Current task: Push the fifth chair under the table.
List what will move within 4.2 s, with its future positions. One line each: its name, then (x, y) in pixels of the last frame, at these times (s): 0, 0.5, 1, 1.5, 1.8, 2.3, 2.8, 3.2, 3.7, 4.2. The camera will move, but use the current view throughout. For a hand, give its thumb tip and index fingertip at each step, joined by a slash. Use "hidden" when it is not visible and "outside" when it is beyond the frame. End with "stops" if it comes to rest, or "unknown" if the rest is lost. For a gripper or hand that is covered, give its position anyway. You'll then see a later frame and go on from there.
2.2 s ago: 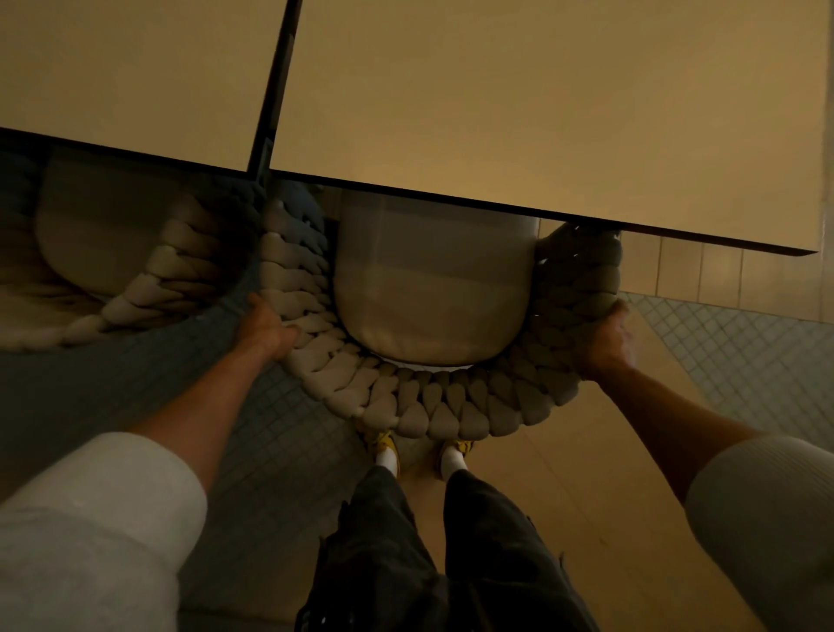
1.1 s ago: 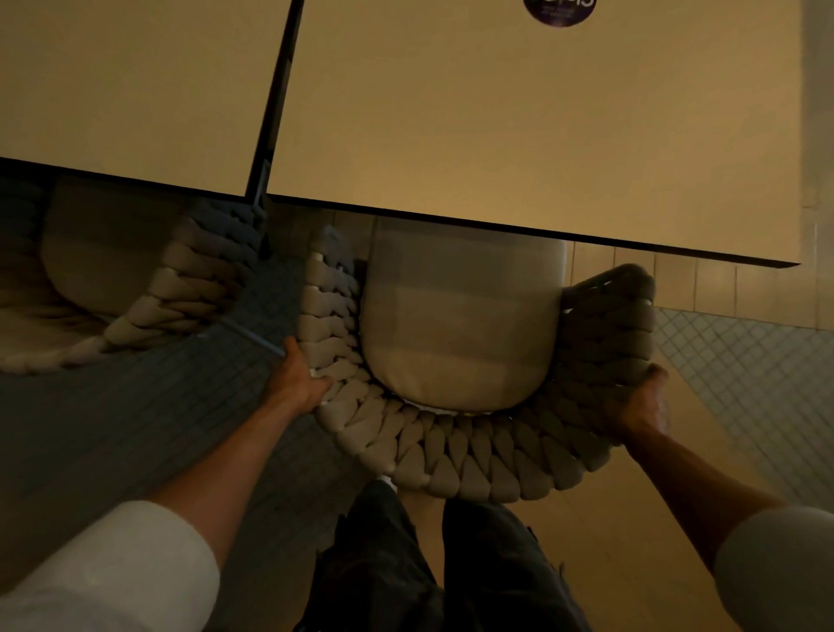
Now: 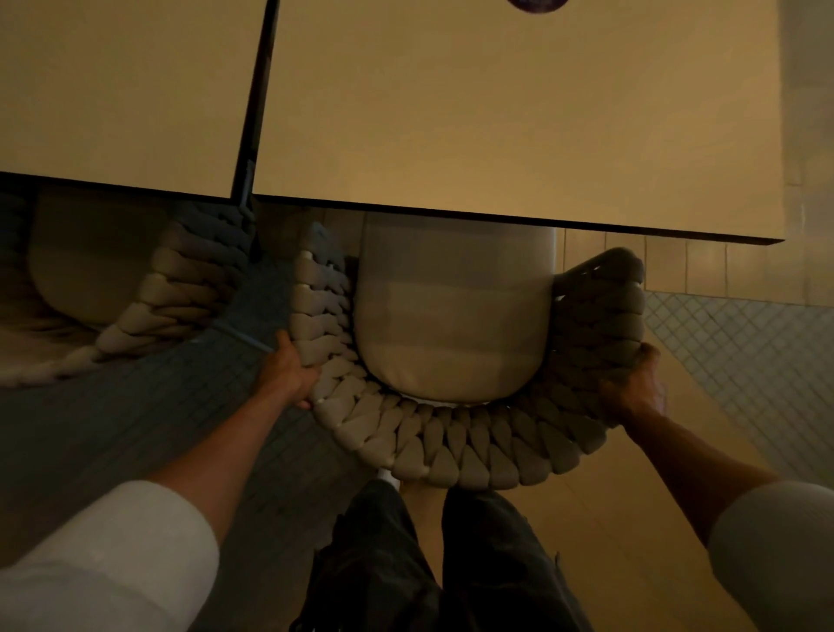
woven grey armchair: (459, 349) (458, 348) (458, 352) (256, 307) stops
woven grey armchair: (104, 284) (104, 284) (104, 284) (104, 284) (104, 284) (104, 284) (97, 260) (146, 275) (175, 282) (177, 289)
left hand: (321, 369)/(298, 348) (329, 365)/(299, 344) (320, 363)/(288, 342) (322, 360)/(284, 337) (296, 366)/(237, 329) (55, 405)/(20, 372) outside outside outside outside
right hand: (595, 380)/(631, 351) (594, 379)/(633, 350) (595, 348)/(640, 351) (544, 369)/(585, 322) (448, 351)/(492, 308) (164, 369)/(249, 312) (53, 325)/(163, 289) (83, 301)/(180, 300) (134, 312)/(193, 314) (128, 326)/(189, 325)

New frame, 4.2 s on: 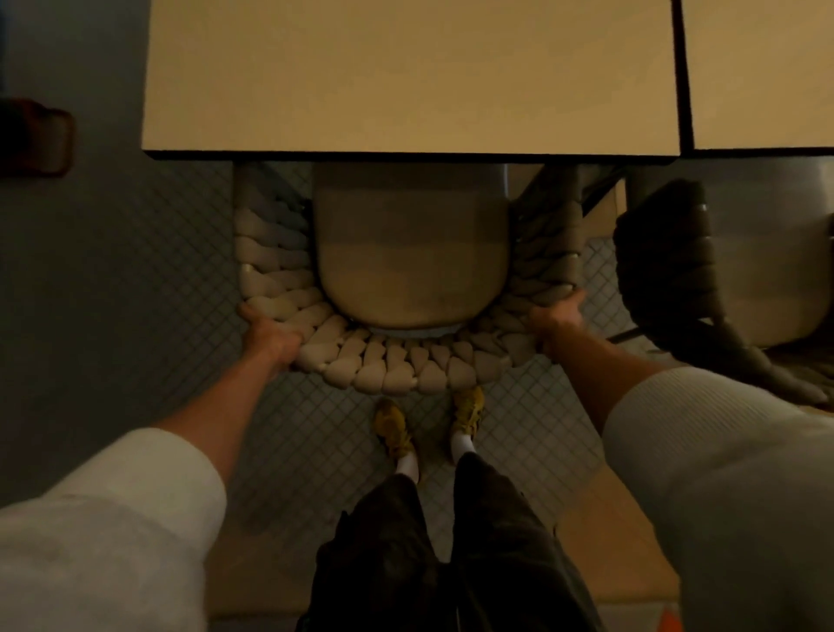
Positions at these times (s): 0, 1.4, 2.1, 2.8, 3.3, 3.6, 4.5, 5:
woven grey armchair: (410, 276) (422, 293) (429, 290) (431, 290) (431, 290) (434, 292) (427, 287) (427, 287)
left hand: (304, 339)/(255, 315) (319, 372)/(272, 342) (306, 344)/(298, 339) (307, 341)/(293, 330) (307, 344)/(298, 338) (305, 342)/(287, 327) (295, 334)/(231, 308) (186, 335)/(165, 297)
right hand: (530, 299)/(577, 292) (540, 348)/(581, 325) (549, 336)/(597, 322) (551, 337)/(593, 325) (553, 337)/(598, 323) (549, 339)/(590, 327) (451, 318)/(499, 295) (304, 323)/(363, 319)

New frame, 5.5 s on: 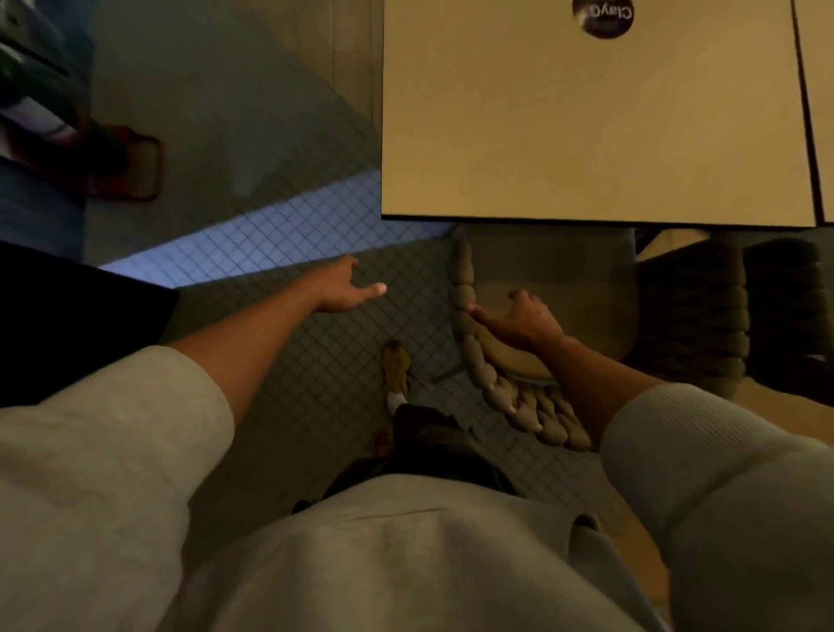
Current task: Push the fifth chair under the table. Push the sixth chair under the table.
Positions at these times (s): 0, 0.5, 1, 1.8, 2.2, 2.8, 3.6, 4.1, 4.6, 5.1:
left hand: (387, 285)/(355, 258) (352, 138)/(322, 110) outside outside outside outside outside outside outside outside
right hand: (468, 305)/(513, 295) (424, 144)/(471, 147) outside outside outside outside outside outside outside outside

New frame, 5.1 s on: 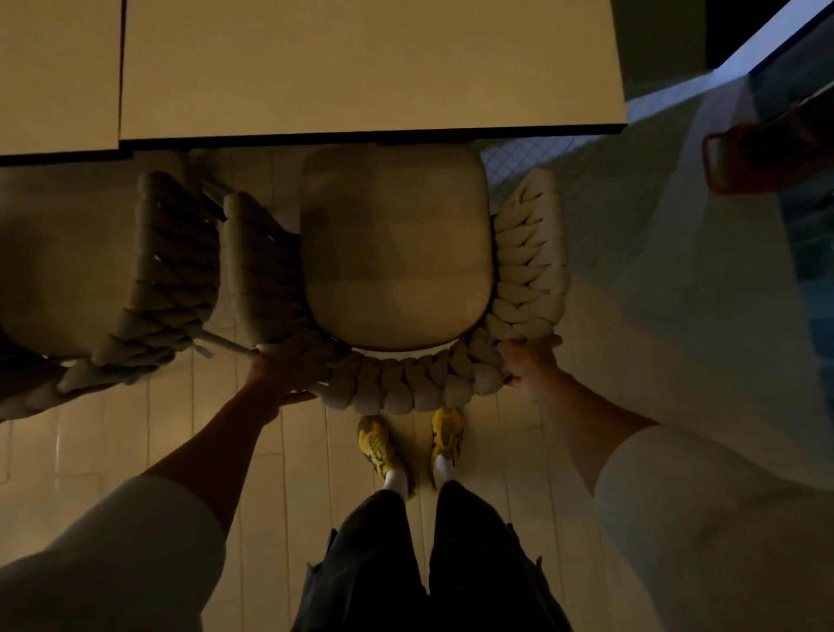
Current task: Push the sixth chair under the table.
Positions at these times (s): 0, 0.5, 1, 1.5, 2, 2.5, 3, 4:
woven grey armchair: (81, 284) (81, 284) (81, 284) (81, 284) (81, 284) (81, 284) (81, 284) (44, 296)
left hand: (293, 347)/(288, 346) (286, 364)/(278, 362) (306, 381)/(267, 362) (291, 385)/(219, 357) (158, 470)/(126, 454) outside outside outside
right hand: (501, 343)/(542, 341) (496, 349)/(531, 342) (493, 347)/(532, 348) (457, 328)/(493, 306) (297, 383)/(363, 357) (58, 461)/(181, 421) (51, 373)/(155, 370) (56, 344)/(136, 346)

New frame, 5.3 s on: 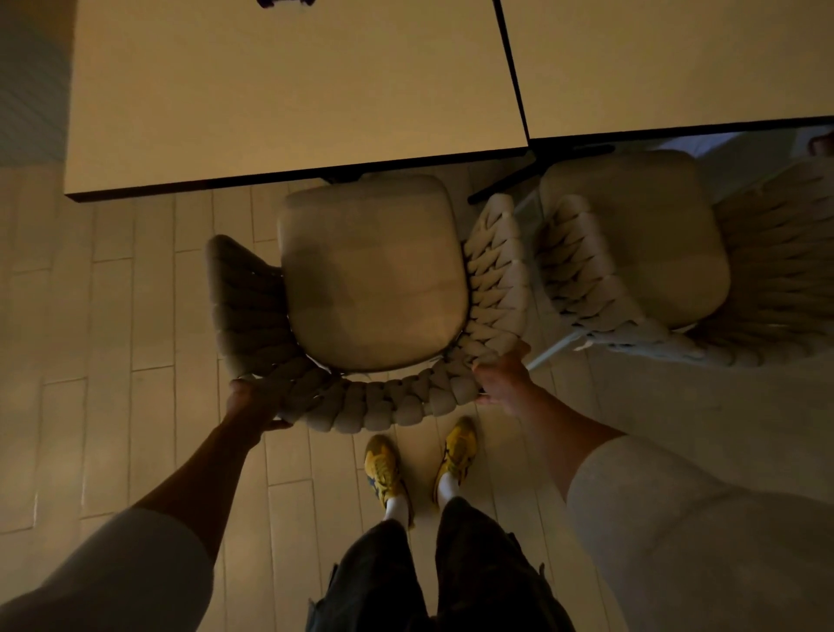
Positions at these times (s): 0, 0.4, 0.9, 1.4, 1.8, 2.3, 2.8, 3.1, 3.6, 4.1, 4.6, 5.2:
woven grey armchair: (658, 261) (658, 261) (658, 261) (658, 261) (658, 261) (658, 261) (658, 261) (658, 261) (658, 261) (658, 261) (669, 261) (687, 251)
left hand: (287, 400)/(273, 385) (289, 404)/(273, 393) (290, 402)/(276, 390) (281, 395)/(269, 386) (283, 386)/(271, 384) (283, 386)/(266, 380) (276, 380)/(260, 374) (278, 383)/(259, 378) (295, 354)/(233, 343) (549, 299)/(542, 287) (655, 308)/(640, 307) (657, 302)/(635, 295)
right hand: (469, 367)/(490, 354) (475, 380)/(499, 366) (481, 387)/(494, 377) (462, 373)/(493, 357) (463, 372)/(487, 357) (465, 367)/(491, 353) (463, 359)/(485, 348) (465, 361)/(489, 349) (524, 348)/(544, 355) (782, 322)/(771, 331) (825, 307)/outside (822, 306)/outside

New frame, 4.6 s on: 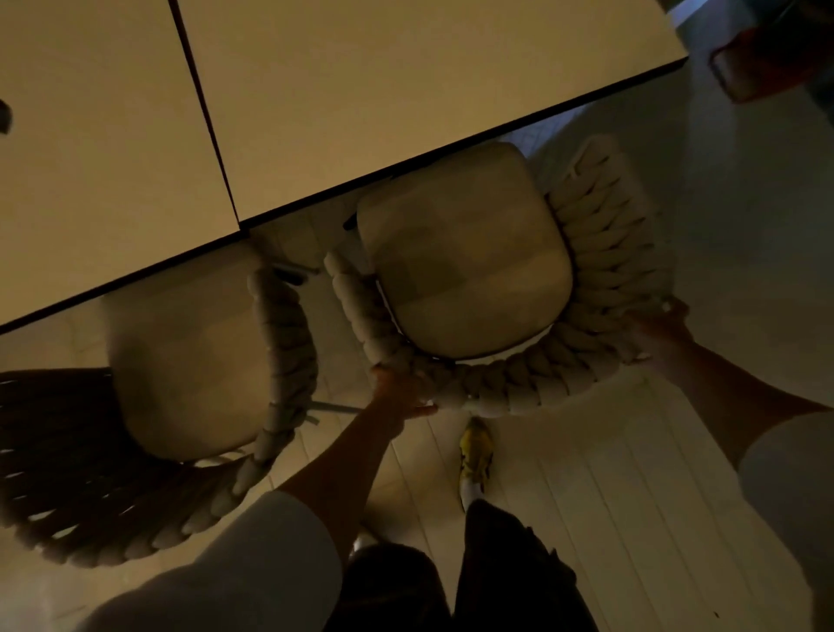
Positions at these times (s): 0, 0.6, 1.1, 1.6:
left hand: (414, 370)/(410, 367) (415, 363)/(400, 356) (415, 366)/(393, 364) (266, 444)/(271, 440)
right hand: (620, 315)/(666, 306) (618, 314)/(654, 296) (609, 319)/(651, 306) (467, 356)/(493, 345)

